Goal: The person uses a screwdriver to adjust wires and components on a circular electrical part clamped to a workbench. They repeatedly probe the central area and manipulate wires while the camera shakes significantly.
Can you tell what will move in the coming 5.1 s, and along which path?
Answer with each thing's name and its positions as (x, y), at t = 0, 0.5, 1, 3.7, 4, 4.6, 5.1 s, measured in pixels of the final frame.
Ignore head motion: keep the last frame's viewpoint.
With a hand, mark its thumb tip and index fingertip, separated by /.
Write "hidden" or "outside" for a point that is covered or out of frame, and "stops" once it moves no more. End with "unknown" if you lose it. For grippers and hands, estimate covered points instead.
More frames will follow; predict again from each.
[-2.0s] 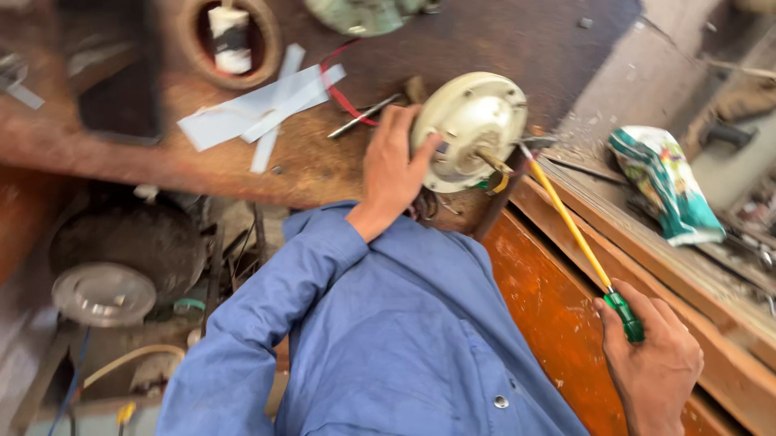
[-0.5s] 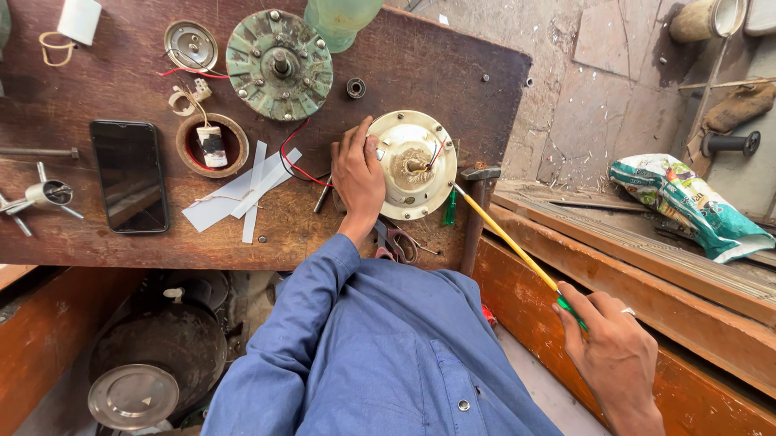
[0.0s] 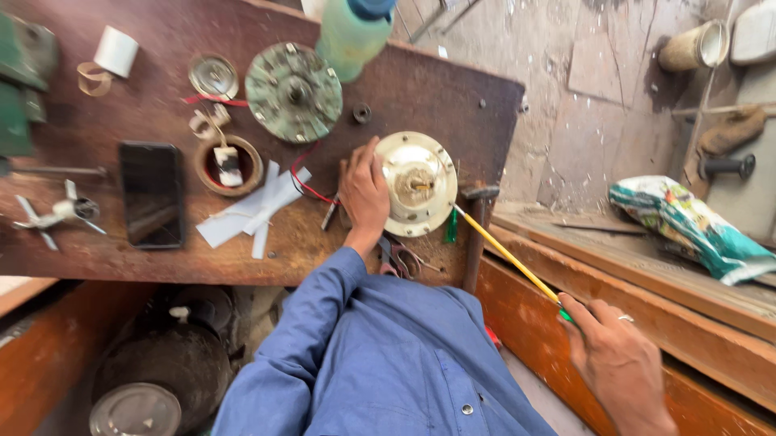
cream round fan motor: (412, 183) (412, 168) (426, 172) (430, 177) (430, 164) (444, 166) (442, 161)
long yellow screwdriver with green handle: (518, 266) (510, 206) (511, 230) (505, 237) (545, 229) (567, 230) (538, 235)
left hand: (377, 159)/(375, 139) (385, 134)/(384, 115) (399, 157)/(405, 130) (398, 154)/(402, 124) (396, 150)/(401, 121) (409, 161)/(418, 130) (407, 155)/(413, 125)
right hand: (565, 322)/(565, 296) (561, 213)/(544, 189) (554, 217)/(554, 206) (548, 236)/(548, 230) (587, 264)/(590, 242) (593, 257)/(607, 243) (521, 299)/(512, 300)

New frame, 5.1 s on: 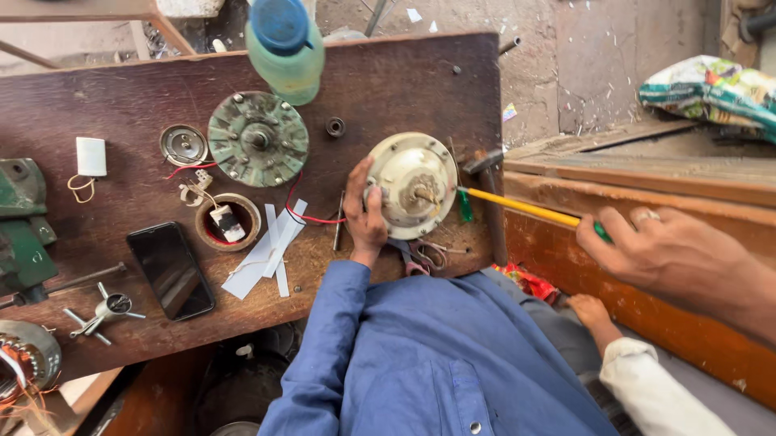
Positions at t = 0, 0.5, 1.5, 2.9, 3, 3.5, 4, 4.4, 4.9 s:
long yellow screwdriver with green handle: (543, 213) (553, 233) (548, 229) (545, 204) (543, 213) (535, 195) (536, 219) (531, 214) (526, 188)
left hand: (374, 191)/(370, 159) (382, 197)/(380, 164) (385, 199)/(382, 166) (385, 198)/(383, 167) (382, 199)/(381, 167) (387, 193)/(386, 161) (383, 194)/(381, 164) (371, 202)/(370, 173) (375, 194)/(374, 164)
right hand: (541, 286)/(533, 286) (610, 265)/(610, 273) (612, 266)/(631, 252) (608, 254)/(618, 232) (610, 266)/(627, 246) (593, 244)/(630, 254) (593, 276)/(616, 274) (585, 265)/(605, 249) (568, 242)/(602, 252)

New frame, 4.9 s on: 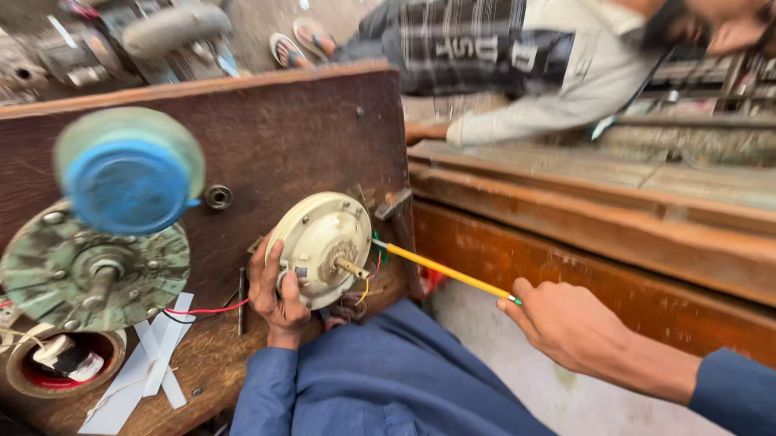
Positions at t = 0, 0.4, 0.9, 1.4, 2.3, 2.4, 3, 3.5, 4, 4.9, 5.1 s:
cream round fan motor: (321, 249) (327, 245) (327, 243) (325, 242) (306, 246) (305, 242) (306, 240) (326, 269) (320, 275) (306, 272) (304, 282)
long yellow screwdriver with green handle: (461, 277) (456, 285) (474, 316) (478, 342) (418, 272) (421, 276) (400, 287) stops
left hand: (287, 274)/(279, 240) (292, 276)/(284, 240) (292, 272)/(281, 237) (287, 273)/(273, 235) (251, 258)/(237, 225) (249, 254)/(237, 221) (249, 250)/(238, 215) (310, 287)/(304, 256) (318, 275)/(327, 260) (339, 249)/(311, 271) (354, 284)/(308, 299)
right hand: (501, 303)/(531, 304) (503, 315)/(533, 340) (499, 319)/(522, 357) (487, 329)/(494, 365) (388, 284)/(397, 265) (388, 293)/(398, 272) (376, 298)/(380, 286) (372, 293)/(378, 286) (367, 294)/(373, 288) (383, 272)/(385, 257) (336, 221)/(323, 196)

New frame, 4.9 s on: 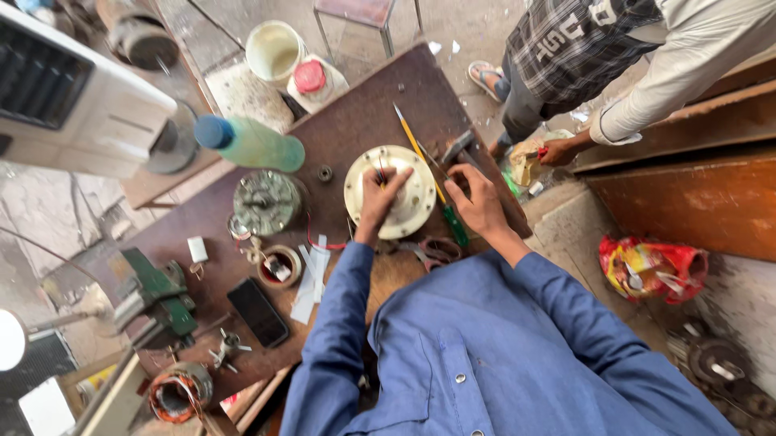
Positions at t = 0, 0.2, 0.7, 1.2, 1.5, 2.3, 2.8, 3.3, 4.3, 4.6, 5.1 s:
cream round fan motor: (390, 191) (391, 199) (378, 205) (379, 200) (374, 203) (366, 185) (381, 202) (389, 228) (342, 287) (367, 240) (401, 196)
left hand: (409, 170)/(392, 189) (418, 190)/(384, 201) (393, 166)/(374, 187) (410, 188)/(376, 200) (398, 172)/(368, 188) (395, 169)/(361, 188) (410, 189)/(373, 206) (418, 218)/(386, 242) (315, 279)/(330, 302) (360, 220)/(365, 249) (347, 188)/(359, 217)
right hand: (449, 182)/(452, 173) (405, 153)/(402, 145) (421, 219)/(425, 188) (383, 153)/(367, 141) (428, 208)/(425, 198) (479, 230)/(488, 235) (463, 186)/(459, 166) (436, 188)/(424, 185) (478, 187)/(490, 170) (477, 184)/(491, 165) (460, 181)/(480, 151)

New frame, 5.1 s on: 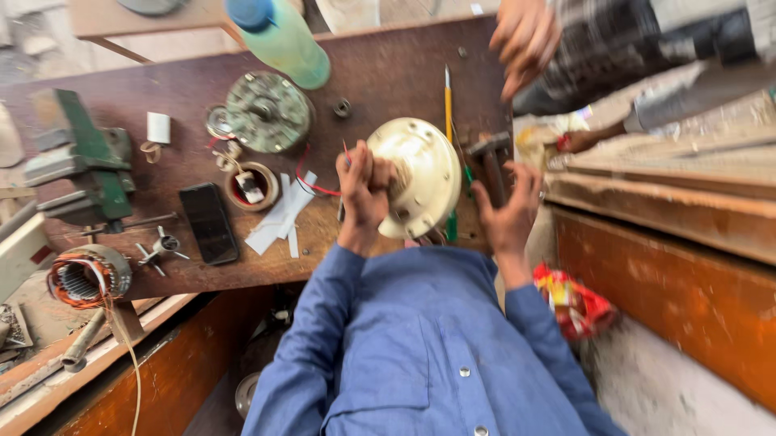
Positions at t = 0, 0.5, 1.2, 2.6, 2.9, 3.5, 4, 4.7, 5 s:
cream round fan motor: (411, 177) (428, 201) (359, 200) (366, 192) (373, 198) (371, 199) (374, 196) (371, 202) (371, 204)
hammer with wooden handle: (495, 177) (495, 177) (495, 177) (444, 246) (450, 251) (485, 267) (416, 228) (494, 182) (473, 180)
left hand: (358, 145)/(357, 179) (394, 193)/(379, 168) (360, 162)/(393, 147) (376, 189)/(399, 177) (386, 196)/(405, 186) (375, 194)/(401, 185) (370, 192)/(407, 185) (349, 183)/(400, 177) (314, 175)/(374, 160)
right hand: (471, 184)/(502, 162) (452, 156)/(408, 143) (472, 190)/(488, 176) (433, 249)/(427, 238) (439, 256)/(434, 248) (461, 266)/(457, 266) (440, 254)/(452, 254) (489, 190)/(499, 196) (468, 183)/(487, 171)

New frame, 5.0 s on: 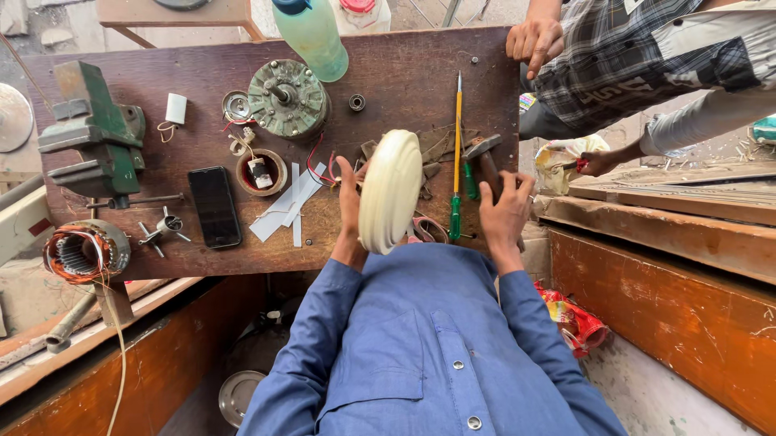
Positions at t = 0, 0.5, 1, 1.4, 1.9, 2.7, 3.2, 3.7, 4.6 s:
cream round fan motor: (390, 191) (438, 197) (428, 195) (381, 136) (386, 133) (392, 133) (403, 124) (392, 155) (406, 154)
hammer with wooden handle: (491, 177) (515, 159) stops
left hand: (340, 157)/(397, 150) (439, 176)/(447, 171) (465, 194)/(447, 198) (424, 85)/(407, 101) (415, 95)/(371, 119) (441, 91)/(398, 110) (443, 104)/(405, 123) (436, 139)/(405, 154) (439, 123)/(395, 145)
right hand: (483, 184)/(502, 175) (500, 165)/(445, 145) (458, 148)/(435, 142) (455, 237)/(448, 240) (458, 221)/(463, 240) (483, 274)/(459, 279) (479, 205)/(469, 216) (398, 108)/(382, 79) (473, 175)/(458, 165)

